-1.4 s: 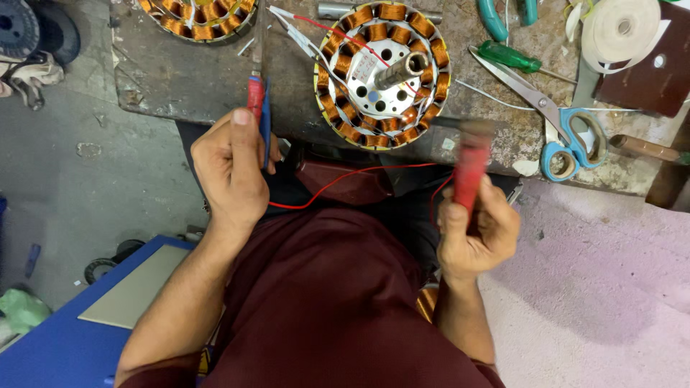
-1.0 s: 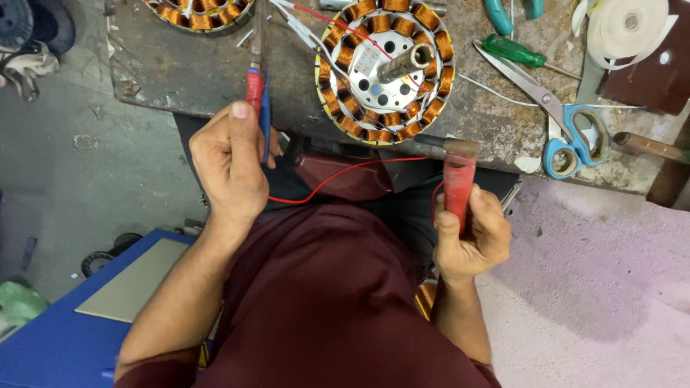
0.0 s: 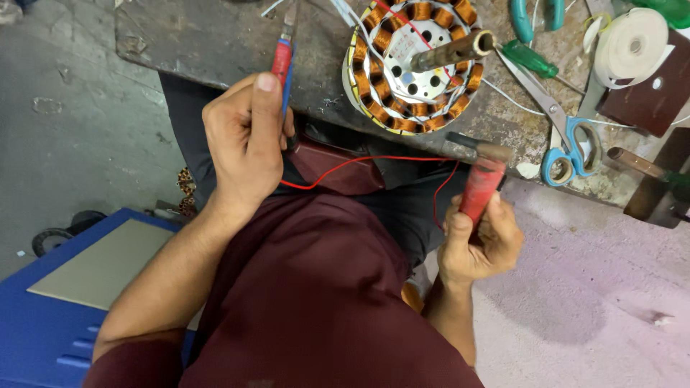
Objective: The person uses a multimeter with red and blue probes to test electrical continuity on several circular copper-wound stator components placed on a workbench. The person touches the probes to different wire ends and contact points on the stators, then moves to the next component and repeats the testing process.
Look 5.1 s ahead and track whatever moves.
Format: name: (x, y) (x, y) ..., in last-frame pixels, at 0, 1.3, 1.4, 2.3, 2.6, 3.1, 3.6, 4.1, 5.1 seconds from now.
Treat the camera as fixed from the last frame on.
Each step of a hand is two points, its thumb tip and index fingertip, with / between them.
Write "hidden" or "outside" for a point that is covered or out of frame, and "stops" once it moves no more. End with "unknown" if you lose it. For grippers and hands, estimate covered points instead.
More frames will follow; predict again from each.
red and blue handled pliers with lead wire: (284, 59) (284, 59) (284, 59) (284, 58) (283, 59) (281, 57) (282, 58) (267, 70) (553, 226)
red-handled carbon electrode probe: (480, 189) (474, 187) (475, 187) (481, 190) (497, 202) (472, 188) (472, 187) (536, 223) (617, 275)
left hand: (265, 76)/(277, 129) (264, 76)/(278, 130) (264, 76)/(278, 130) (266, 76)/(279, 129) (264, 76)/(278, 130) (263, 75)/(277, 129) (264, 75)/(276, 127) (235, 90)/(278, 134) (557, 101)/(540, 19)
right hand: (460, 214)/(498, 200) (456, 212)/(490, 199) (456, 211)/(491, 199) (458, 220)/(497, 206) (470, 225)/(510, 218) (452, 213)/(487, 201) (452, 212)/(487, 201) (484, 226)/(491, 214) (538, 246)/(538, 241)

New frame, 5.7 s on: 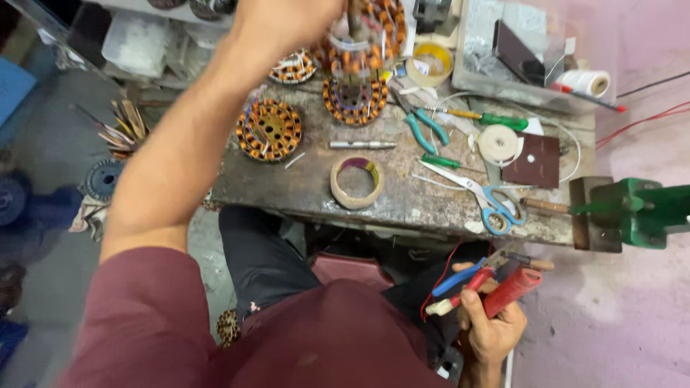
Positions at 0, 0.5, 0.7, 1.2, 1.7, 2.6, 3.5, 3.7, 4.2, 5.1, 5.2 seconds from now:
red and blue handled pliers with lead wire: (470, 280) (477, 275) (480, 277) (474, 286) (459, 275) (374, 255) (257, 213) (264, 205) (266, 202) (272, 203) (272, 200)
red-handled carbon electrode probe: (509, 292) (515, 282) (519, 283) (508, 296) (496, 284) (406, 260) (273, 209) (313, 215) (325, 217) (410, 212) (419, 216)
copper-wound stator with white hub: (342, 76) outside outside outside hidden hidden hidden hidden hidden hidden hidden
copper-wound stator with grey hub: hidden (378, 8) (378, 8) (376, 8) (366, 59) (341, 177) stops
right hand: (468, 292)/(469, 288) (475, 285)/(474, 277) (479, 286)/(478, 277) (471, 295)/(473, 284) (457, 288)/(457, 285) (376, 269)/(379, 257) (272, 226)/(289, 209) (282, 230)/(296, 208) (292, 232)/(300, 230) (391, 236)/(424, 214) (406, 237)/(432, 214)

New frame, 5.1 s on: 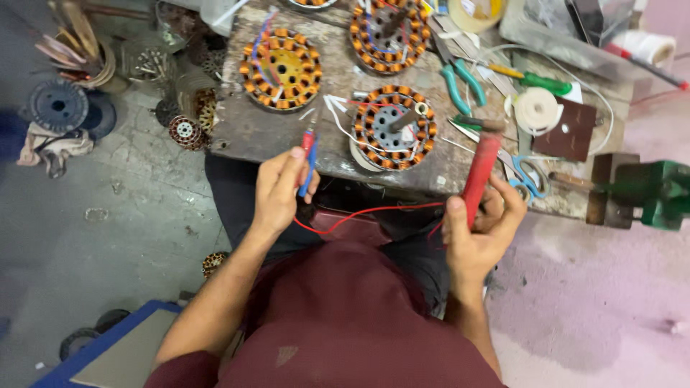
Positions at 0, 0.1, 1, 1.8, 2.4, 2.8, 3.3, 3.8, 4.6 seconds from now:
red-handled carbon electrode probe: (479, 176) (480, 180) (448, 188) (451, 191) (452, 193) (491, 198) (457, 194) (454, 194) (464, 198)
right hand: (452, 201)/(494, 180) (463, 201)/(496, 178) (436, 211)/(462, 188) (437, 207)/(465, 185) (438, 206)/(467, 185) (465, 215)/(505, 202) (440, 212)/(472, 193) (440, 214)/(469, 196) (448, 214)/(482, 198)

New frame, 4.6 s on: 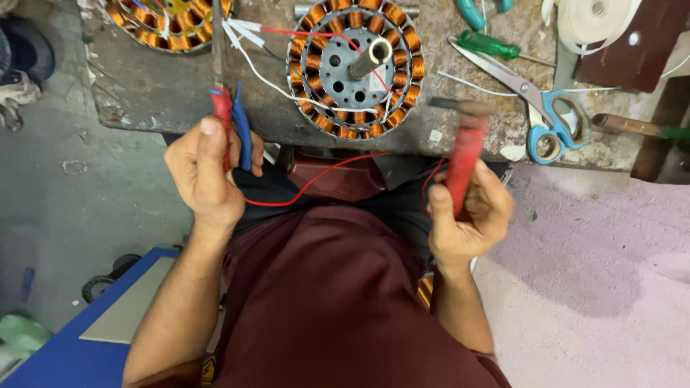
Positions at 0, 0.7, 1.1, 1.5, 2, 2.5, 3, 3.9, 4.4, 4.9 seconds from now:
red-handled carbon electrode probe: (464, 162) (448, 150) (485, 175) (442, 175) (438, 169) (439, 172) (438, 172) (437, 172) (437, 173) (469, 179)
right hand: (440, 183)/(488, 164) (427, 180)/(468, 160) (449, 195)/(503, 185) (425, 193)/(462, 176) (420, 190)/(456, 170) (421, 189)/(459, 170) (418, 189)/(455, 170) (418, 188)/(455, 168) (417, 187)/(454, 166) (436, 192)/(491, 176)

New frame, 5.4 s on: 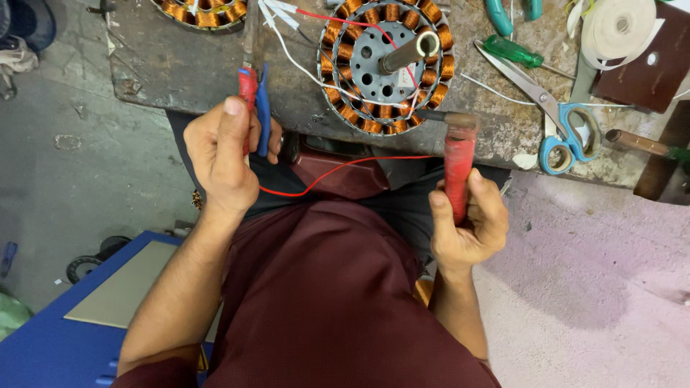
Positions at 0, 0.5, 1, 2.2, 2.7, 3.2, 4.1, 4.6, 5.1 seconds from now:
red and blue handled pliers with lead wire: (253, 87) (254, 90) (255, 90) (252, 85) (250, 86) (250, 84) (248, 83) (250, 139) (245, 95)
red-handled carbon electrode probe: (458, 172) (458, 171) (459, 170) (421, 195) (422, 186) (423, 181) (434, 189) (493, 215) (447, 185)
left hand: (230, 103)/(249, 150) (230, 104)/(248, 152) (228, 103)/(251, 151) (226, 98)/(248, 146) (225, 102)/(249, 148) (224, 99)/(246, 146) (219, 97)/(242, 149) (223, 112)/(233, 140) (204, 96)/(226, 157)
right hand: (435, 183)/(481, 166) (434, 182)/(477, 163) (433, 180)/(479, 162) (413, 181)/(434, 200) (417, 175)/(432, 194) (422, 174)/(437, 191) (417, 187)/(449, 206) (447, 203)/(503, 226) (414, 195)/(467, 202)

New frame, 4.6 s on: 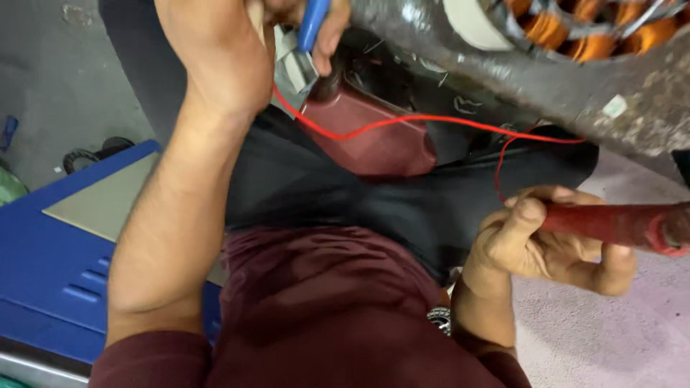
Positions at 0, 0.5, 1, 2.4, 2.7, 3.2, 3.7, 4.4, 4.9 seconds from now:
red and blue handled pliers with lead wire: (302, 19) outside outside outside outside outside outside (343, 11) (415, 59)
red-handled carbon electrode probe: (609, 224) (559, 166) (550, 152) (530, 157) (531, 155) (534, 158) (576, 219) (607, 206) (574, 170)
left hand: outside/(275, 16) outside/(265, 18) outside/(270, 14) outside/(285, 2) outside outside outside (301, 37)/(319, 115) (379, 84)/(375, 140)
right hand: (536, 195)/(621, 242) (498, 173)/(589, 195) (491, 161)/(582, 177) (475, 161)/(559, 182) (474, 159)/(560, 178) (480, 160)/(565, 183) (509, 199)/(591, 237) (554, 212)/(577, 175) (526, 187)/(545, 150)

